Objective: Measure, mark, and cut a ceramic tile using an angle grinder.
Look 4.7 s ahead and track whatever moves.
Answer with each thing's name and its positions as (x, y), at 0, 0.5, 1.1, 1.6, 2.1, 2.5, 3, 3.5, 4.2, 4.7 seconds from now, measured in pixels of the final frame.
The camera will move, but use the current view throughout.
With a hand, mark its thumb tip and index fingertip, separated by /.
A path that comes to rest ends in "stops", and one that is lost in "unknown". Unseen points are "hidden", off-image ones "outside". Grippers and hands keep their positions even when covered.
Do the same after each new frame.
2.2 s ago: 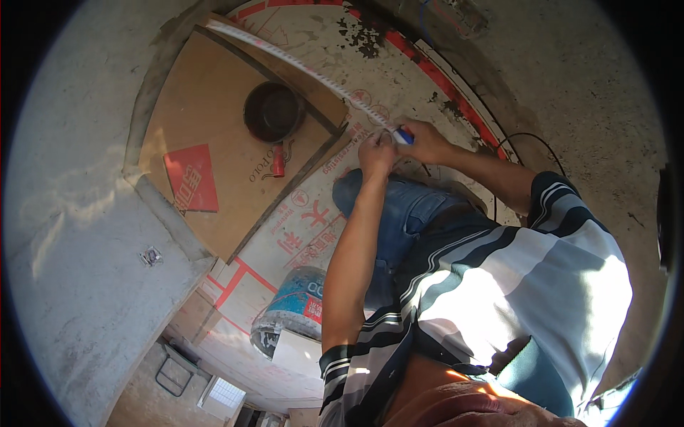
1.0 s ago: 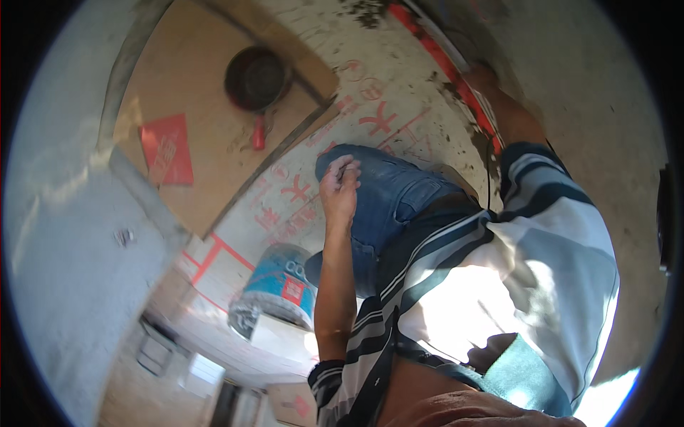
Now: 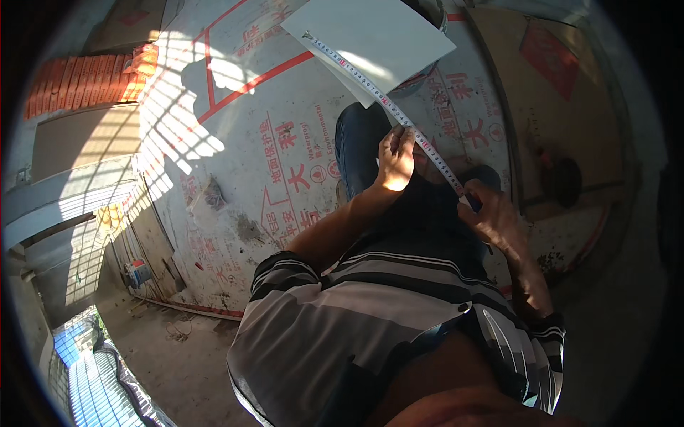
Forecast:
blue tape measure: (470, 201) (466, 224) (463, 221) (462, 220) (463, 219) (462, 219) (535, 221) hidden hidden hidden
white rectangular ceramic tile: (369, 41) (369, 41) (369, 41) (369, 41) (369, 41) (369, 41) (361, 38) (367, 36) (362, 35) (225, 101)
left hand: (410, 128)/(419, 131) (387, 108)/(400, 112) (393, 111)/(403, 111) (393, 112)/(405, 112) (393, 113)/(404, 112) (391, 113)/(402, 112) (358, 71)/(368, 86) (358, 62)/(368, 60) (369, 64)/(377, 63) (236, 125)/(267, 118)
right hand: (466, 207)/(470, 194) (459, 227)/(469, 211) (455, 225)/(465, 208) (455, 222)/(465, 209) (457, 222)/(466, 205) (456, 222)/(464, 205) (527, 218)/(540, 217) (509, 214)/(517, 217) (488, 205)/(499, 200) (546, 257)/(554, 252)

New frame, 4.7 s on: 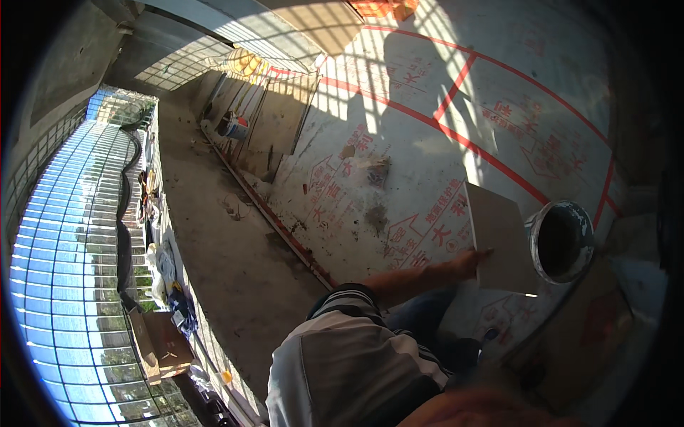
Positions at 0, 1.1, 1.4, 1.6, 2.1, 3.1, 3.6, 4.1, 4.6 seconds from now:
white rectangular ceramic tile: (500, 240) (394, 125) (415, 72) (424, 66) outside outside outside outside outside
left hand: (489, 248)/(496, 254) (381, 142)/(396, 130) (390, 93)/(403, 85) (402, 78)/(418, 74) outside outside outside outside outside
right hand: (491, 395)/(496, 397) (625, 210)/(626, 220) (612, 78)/(615, 81) (599, 55)/(602, 58) (613, 109)/(616, 114) outside outside unknown

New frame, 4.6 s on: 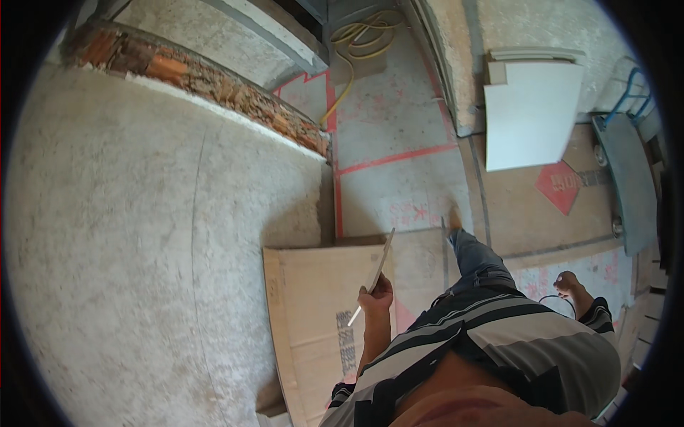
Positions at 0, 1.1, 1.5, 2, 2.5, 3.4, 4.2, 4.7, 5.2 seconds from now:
white rectangular ceramic tile: (373, 278) (320, 83) (314, 45) (319, 29) (318, 0) outside outside outside outside
left hand: (362, 287)/(372, 273) (314, 86)/(321, 81) (309, 49)/(315, 44) (314, 31)/(319, 27) (312, 3)/(317, 0) outside outside outside outside
right hand: (554, 284)/(556, 286) (455, 122)/(459, 124) (425, 53)/(429, 55) (403, 15)/(406, 17) (388, 11)/(390, 13) outside outside outside outside

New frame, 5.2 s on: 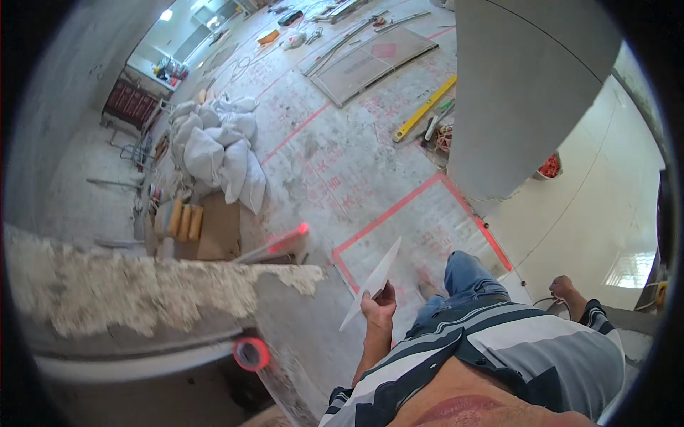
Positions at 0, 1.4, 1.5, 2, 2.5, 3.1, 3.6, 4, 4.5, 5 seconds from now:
white rectangular ceramic tile: (373, 282) (256, 107) (251, 98) (238, 86) (232, 69) (233, 47) (238, 35) (248, 19) (266, 4) outside
left hand: (365, 292)/(375, 280) (248, 114)/(253, 107) (242, 107)/(248, 99) (231, 91)/(235, 87) (225, 74)/(229, 70) (226, 49)/(228, 48) (232, 37)/(236, 35) (242, 21)/(246, 19) (260, 6)/(264, 4) outside
right hand: (551, 287)/(550, 293) (383, 97)/(387, 101) (371, 90)/(375, 93) (308, 31)/(311, 31) (308, 46)/(310, 46) (280, 13)/(282, 14) (283, 19)/(282, 20) (283, 23)/(283, 24) outside outside

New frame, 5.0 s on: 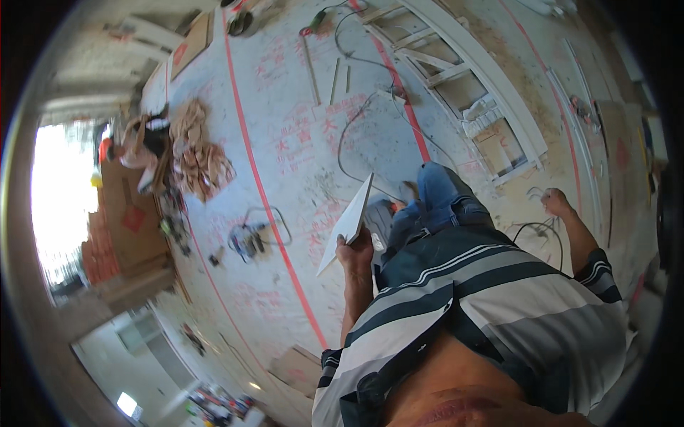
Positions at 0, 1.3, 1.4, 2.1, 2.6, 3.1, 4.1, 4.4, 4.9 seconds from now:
white rectangular ceramic tile: (348, 223) outside outside outside outside outside outside outside (402, 37)
left hand: (338, 235)/(347, 220) outside outside outside outside outside outside outside (424, 28)/(420, 35)
right hand: (542, 199)/(543, 201) (380, 118)/(377, 120) (367, 105)/(365, 109) (360, 18)/(360, 26) outside outside outside outside (380, 44)/(380, 49)

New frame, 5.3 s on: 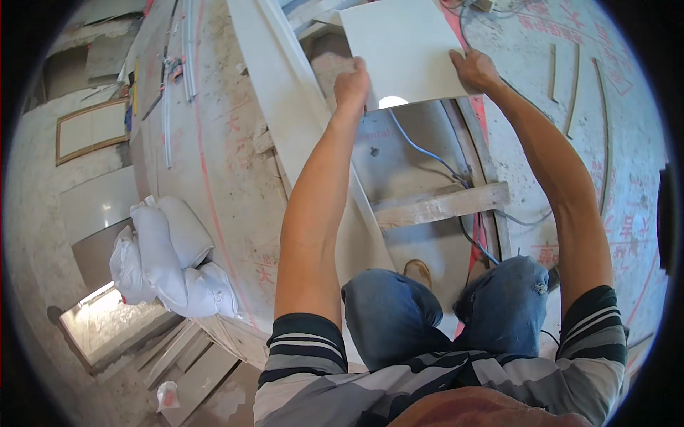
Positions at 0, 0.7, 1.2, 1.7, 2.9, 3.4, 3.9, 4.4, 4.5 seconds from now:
green angle grinder: (592, 327) (592, 327) (592, 327) (570, 267) hidden (464, 174) (362, 142) (357, 161) (358, 165)
long narrow white tile strip: (315, 105) (293, 121) (291, 76) (291, 76) (291, 76) (291, 76) (291, 76) hidden hidden
left hand: (354, 58)/(354, 74) (315, 136)/(300, 139) (351, 132)/(324, 101) (419, 114)/(408, 66) (528, 181)/(531, 165) (454, 192)/(444, 183) (358, 134)/(380, 119) (361, 157)/(388, 149) (366, 163)/(391, 155)
right hand: (447, 52)/(459, 53) (450, 78)/(448, 68) (534, 144)/(543, 143) (548, 280)/(559, 281) (510, 85)/(490, 76) (449, 171)/(463, 132) (497, 255)/(497, 252) (500, 271)/(497, 266) (506, 272)/(506, 266)

